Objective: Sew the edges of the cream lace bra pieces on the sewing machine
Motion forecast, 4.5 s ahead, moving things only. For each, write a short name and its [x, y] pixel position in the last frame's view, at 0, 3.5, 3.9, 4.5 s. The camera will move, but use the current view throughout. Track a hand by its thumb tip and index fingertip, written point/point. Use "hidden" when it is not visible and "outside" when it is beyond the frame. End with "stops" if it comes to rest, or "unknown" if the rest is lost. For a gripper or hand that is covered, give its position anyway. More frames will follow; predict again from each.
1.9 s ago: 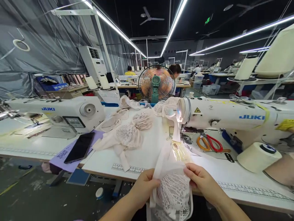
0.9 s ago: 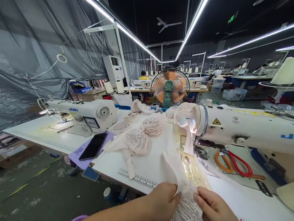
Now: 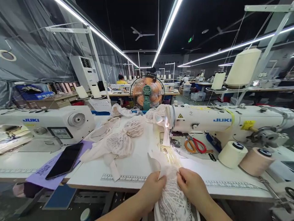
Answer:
cream lace bra piece: [171, 196] [174, 176] [169, 163] [164, 159]
left hand: [170, 176]/[174, 178] [169, 147]/[169, 149] [172, 147]/[170, 152] [173, 149]/[173, 150]

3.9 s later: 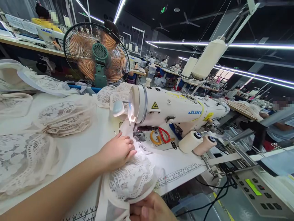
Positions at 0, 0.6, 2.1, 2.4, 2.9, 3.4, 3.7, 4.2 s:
cream lace bra piece: [130, 181] [121, 177] [113, 177] [114, 182] [118, 179] [117, 176] [115, 171] [115, 168]
left hand: [135, 150]/[132, 155] [137, 151]/[136, 150] [122, 154]/[129, 146] [129, 158]/[130, 165] [130, 163]/[134, 162] [128, 150]/[133, 152] [124, 145]/[132, 146] [122, 139]/[127, 136]
right hand: [143, 214]/[122, 195] [134, 182]/[121, 173] [147, 154]/[143, 156] [143, 161]/[143, 163] [139, 154]/[140, 157] [139, 151]/[138, 153] [139, 151]/[138, 152] [142, 156]/[138, 155]

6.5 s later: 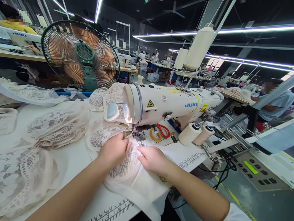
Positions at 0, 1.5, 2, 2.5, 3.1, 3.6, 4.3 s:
cream lace bra piece: [125, 165] [125, 144] [125, 142] [126, 140] [122, 134] [117, 129] [114, 126]
left hand: [130, 143]/[125, 150] [119, 147]/[118, 130] [119, 141]/[116, 127] [118, 138]/[115, 126] [141, 171]/[137, 165] [133, 159]/[137, 157] [131, 152]/[136, 149]
right hand: [140, 157]/[138, 155] [144, 157]/[136, 143] [147, 156]/[140, 152] [156, 167]/[150, 168] [157, 170]/[150, 169] [153, 163]/[146, 162] [148, 157]/[141, 150]

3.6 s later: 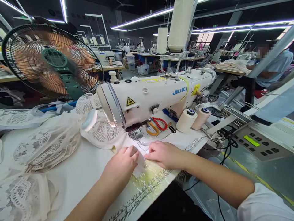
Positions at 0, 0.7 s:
left hand: [132, 161]/[137, 157] [130, 154]/[135, 150]
right hand: [154, 160]/[147, 160] [148, 154]/[139, 149]

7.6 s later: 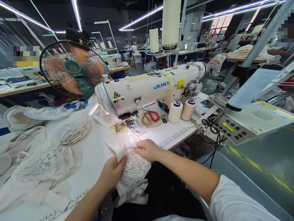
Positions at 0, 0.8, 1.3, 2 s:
cream lace bra piece: [133, 171] [141, 178] [141, 176] [144, 173]
left hand: [132, 155]/[126, 166] [135, 161]/[139, 156] [138, 159]/[141, 155] [136, 159]/[139, 153]
right hand: [136, 150]/[143, 151] [144, 153]/[146, 157] [145, 153]/[149, 155] [151, 150]/[152, 151]

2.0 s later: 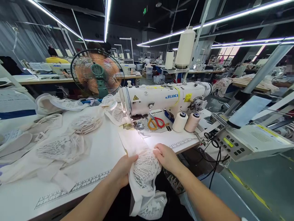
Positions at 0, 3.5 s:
cream lace bra piece: [145, 172] [133, 154]
left hand: [140, 156]/[144, 153] [134, 140]/[134, 138]
right hand: [155, 151]/[155, 153] [141, 165]/[129, 169]

